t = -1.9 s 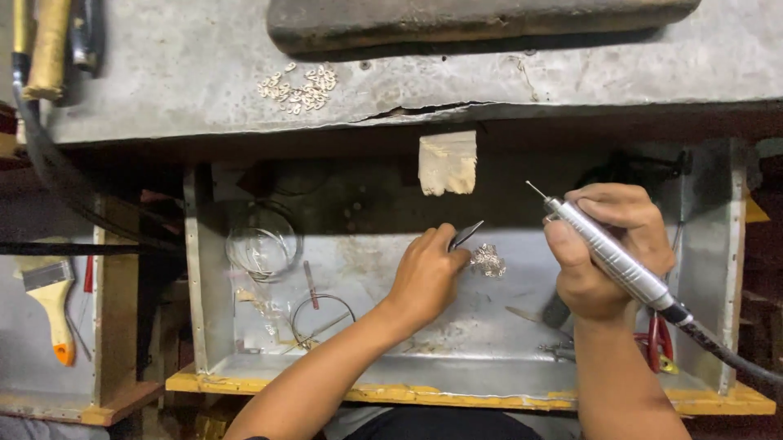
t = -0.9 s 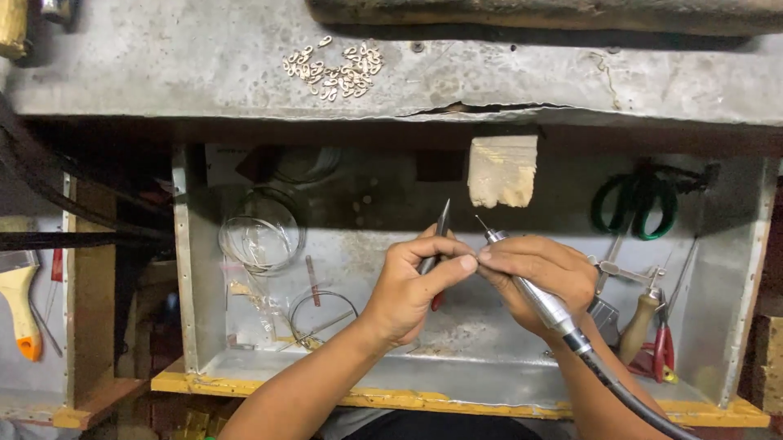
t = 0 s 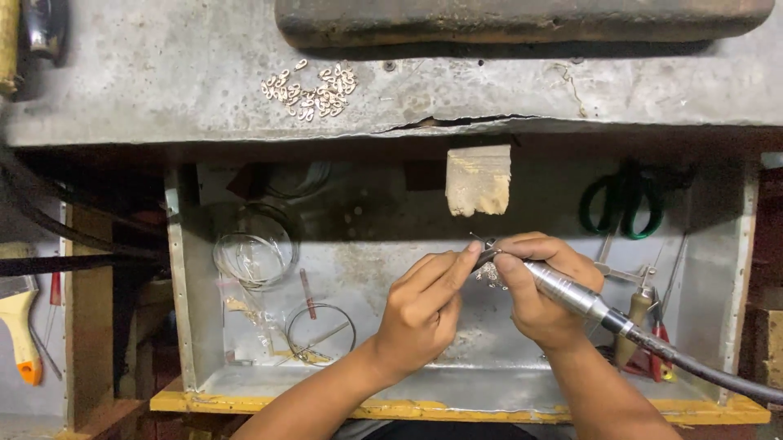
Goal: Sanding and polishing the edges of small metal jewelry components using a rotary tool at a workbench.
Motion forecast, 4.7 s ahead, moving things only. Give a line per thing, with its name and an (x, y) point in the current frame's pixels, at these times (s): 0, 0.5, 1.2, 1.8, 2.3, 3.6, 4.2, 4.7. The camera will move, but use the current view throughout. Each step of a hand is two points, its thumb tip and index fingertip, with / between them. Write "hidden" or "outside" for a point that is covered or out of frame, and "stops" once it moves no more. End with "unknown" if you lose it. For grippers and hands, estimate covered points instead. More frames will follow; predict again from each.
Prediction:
silver rotary tool handpiece: (557, 287) (556, 292) (580, 306) (547, 282) (548, 282) (549, 282) (550, 285) (568, 286)
small silver jewelry link: (491, 246) (489, 250) (462, 193) (463, 193) (465, 193) (467, 193) (467, 191) hidden
left hand: (449, 276)/(474, 250) (448, 282)/(481, 253) (422, 227)/(452, 183) (418, 230)/(453, 183) (411, 229)/(456, 183) (411, 237)/(459, 182) (413, 235)/(459, 181) (421, 228)/(445, 177)
right hand: (500, 254)/(505, 252) (492, 258)/(498, 257) (492, 263)/(537, 239) (480, 251)/(525, 226) (474, 245)/(521, 227) (474, 245)/(520, 231) (472, 245)/(519, 232) (485, 254)/(535, 232)

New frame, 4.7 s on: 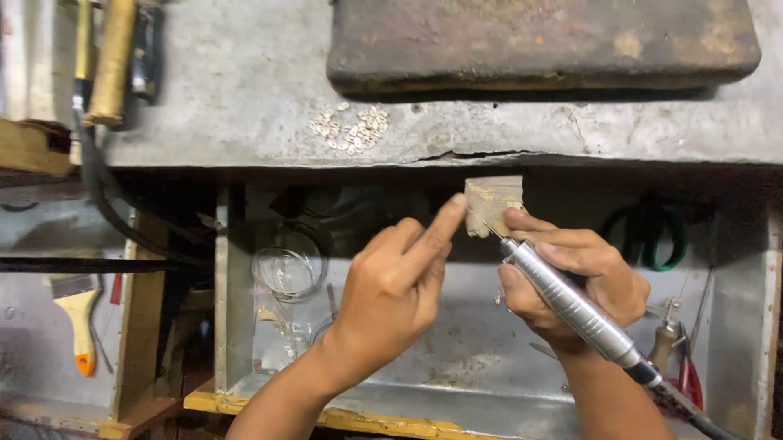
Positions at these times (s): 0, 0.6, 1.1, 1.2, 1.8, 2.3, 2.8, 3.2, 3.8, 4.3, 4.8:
silver rotary tool handpiece: (570, 303) (593, 316) (656, 302) (644, 299) (605, 302) (533, 307) (581, 304) (580, 303) (607, 314) (555, 305) (543, 299)
dark-nosed pliers with red handles: hidden (289, 221) (495, 255) (499, 255) (473, 260) (444, 266) (478, 292) (487, 300) hidden hidden hidden
small silver jewelry link: hidden hidden hidden hidden hidden (478, 269) (515, 252) (523, 264) (484, 238) (476, 215) (476, 216)
left hand: (438, 246)/(460, 201) (322, 229)/(321, 159) (482, 281)/(485, 287) (493, 275)/(495, 283) (473, 279)/(493, 263) (477, 269)/(483, 241) (482, 294)/(501, 248) (486, 292)/(512, 261) (460, 271)/(469, 234) (429, 249)/(466, 205) (426, 248)/(467, 205)
right hand: (495, 271)/(541, 253) (516, 282)/(553, 264) (596, 263)/(630, 258) (587, 264)/(622, 259) (545, 264)/(572, 254) (476, 278)/(483, 267) (530, 262)/(541, 265) (522, 266)/(535, 269) (555, 292)/(579, 266) (487, 268)/(528, 249) (477, 266)/(521, 251)

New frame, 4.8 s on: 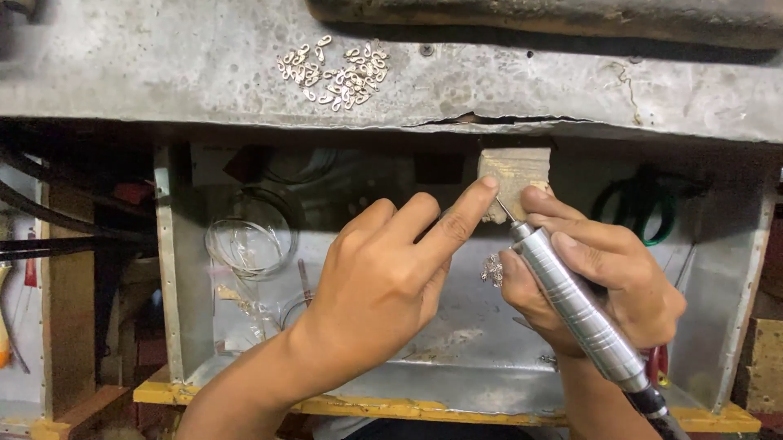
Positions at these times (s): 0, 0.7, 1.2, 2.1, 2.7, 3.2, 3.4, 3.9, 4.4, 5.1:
silver rotary tool handpiece: (577, 303) (578, 304) (584, 308) (602, 311) (665, 300) (643, 297) (631, 294) (553, 306) (567, 303) (582, 310)
dark-nosed pliers with red handles: hidden hidden hidden hidden (474, 252) (488, 258) (481, 243) (438, 257) (449, 257) (497, 278)
small silver jewelry link: hidden hidden hidden hidden hidden hidden hidden (483, 270) (506, 256) (515, 263)
left hand: (430, 233)/(488, 184) (428, 233)/(490, 185) (426, 237)/(492, 183) (284, 198)/(292, 67) (448, 282)/(463, 282) (470, 276)/(475, 282) (477, 266)/(481, 258) (475, 268)/(473, 265) (452, 273)/(451, 208) (471, 286)/(506, 258)
right hand: (492, 256)/(555, 245) (497, 245)/(552, 245) (497, 244)/(559, 248) (515, 253)/(571, 258) (600, 261)/(638, 250) (575, 261)/(617, 251) (566, 257)/(606, 251) (488, 268)/(491, 273) (508, 254)/(510, 258) (526, 265)/(529, 260)

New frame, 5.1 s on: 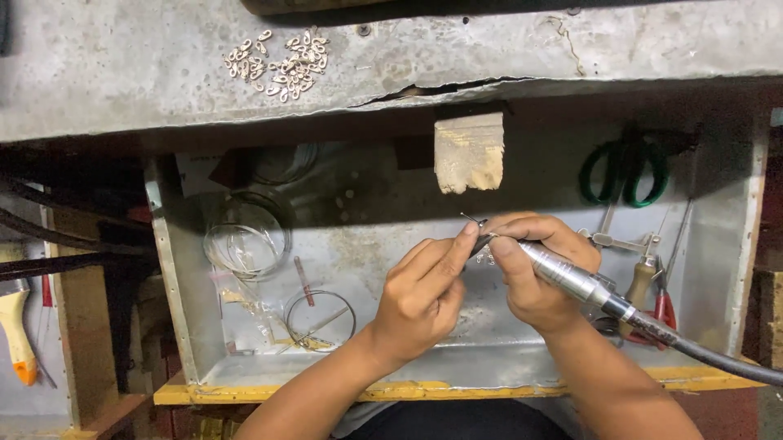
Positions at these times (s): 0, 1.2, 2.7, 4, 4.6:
silver rotary tool handpiece: (557, 271) (535, 262) (552, 264) (618, 255) (555, 266)
dark-nosed pliers with red handles: (472, 249) hidden hidden (468, 221) (421, 221)
small silver jewelry link: (488, 232) (450, 168) (451, 170) hidden hidden
left hand: (450, 260)/(476, 228) (403, 205)/(435, 157) (398, 203)/(438, 159) (459, 243)/(461, 248) (464, 244)/(464, 244)
right hand: (498, 233)/(503, 228) (454, 227)/(505, 203) (465, 230)/(519, 206) (551, 225)/(589, 210) (483, 239)/(487, 236)

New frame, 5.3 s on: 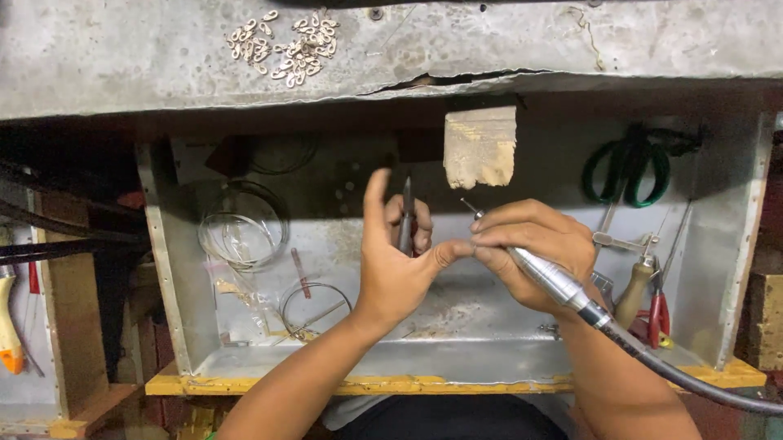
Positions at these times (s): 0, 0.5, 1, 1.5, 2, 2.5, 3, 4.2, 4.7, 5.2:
silver rotary tool handpiece: (538, 269) (566, 262) (563, 266) (591, 267) (587, 272) (558, 259) stops
dark-nosed pliers with red handles: (406, 226) (478, 241) (477, 243) (451, 233) hidden hidden hidden hidden hidden hidden
small silver jewelry link: (473, 244) (496, 228) (490, 232) (465, 226) (462, 160) stops
left hand: (467, 244)/(387, 173) (457, 246)/(482, 225) (451, 245)/(481, 229) (453, 255)/(448, 223) (425, 203)/(452, 147) (422, 194)/(452, 148) (420, 191)/(452, 150) stops
right hand: (469, 241)/(472, 244) (501, 225)/(500, 220) (495, 228)/(495, 224) (541, 242)/(545, 219) (499, 245)/(534, 195) (468, 223)/(524, 201) (480, 223)/(527, 196) (468, 218)/(521, 198) (481, 230)/(518, 192) (468, 209)/(521, 203)

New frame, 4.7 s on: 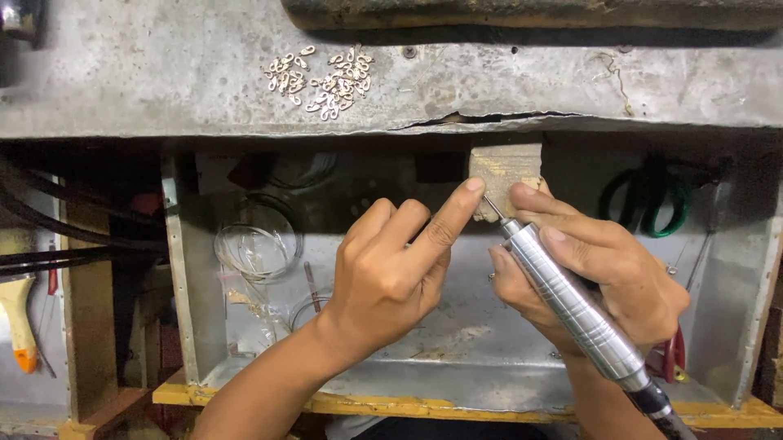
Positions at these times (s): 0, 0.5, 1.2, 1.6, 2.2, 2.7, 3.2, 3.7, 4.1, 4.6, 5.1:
silver rotary tool handpiece: (573, 302) (573, 299) (623, 337) (720, 332) (692, 312) (643, 286) (632, 282) (572, 304) (568, 295) (613, 303) (616, 305)
dark-nosed pliers with red handles: hidden hidden (285, 178) (422, 247) (502, 231) (489, 221) (514, 236) (436, 228) (443, 243) (509, 296) (515, 291)
small silver jewelry link: hidden hidden hidden hidden hidden hidden hidden hidden (503, 248) (553, 255) (551, 259)
left hand: (431, 217)/(473, 185) (433, 218)/(473, 183) (295, 188)/(294, 79) (444, 283)/(450, 265) (486, 254)/(485, 262) (480, 241)/(501, 233) (502, 250)/(498, 261) (470, 242)/(473, 244) (462, 249)/(455, 197) (513, 294)/(537, 253) (512, 286)/(538, 256)
right hand: (496, 260)/(537, 230) (484, 240)/(539, 239) (537, 292)/(586, 279) (643, 277)/(692, 267) (615, 262)/(665, 250) (571, 240)/(612, 233) (562, 240)/(605, 232) (501, 260)/(505, 263) (507, 244)/(510, 247) (555, 257)/(573, 260) (549, 265)/(563, 265)

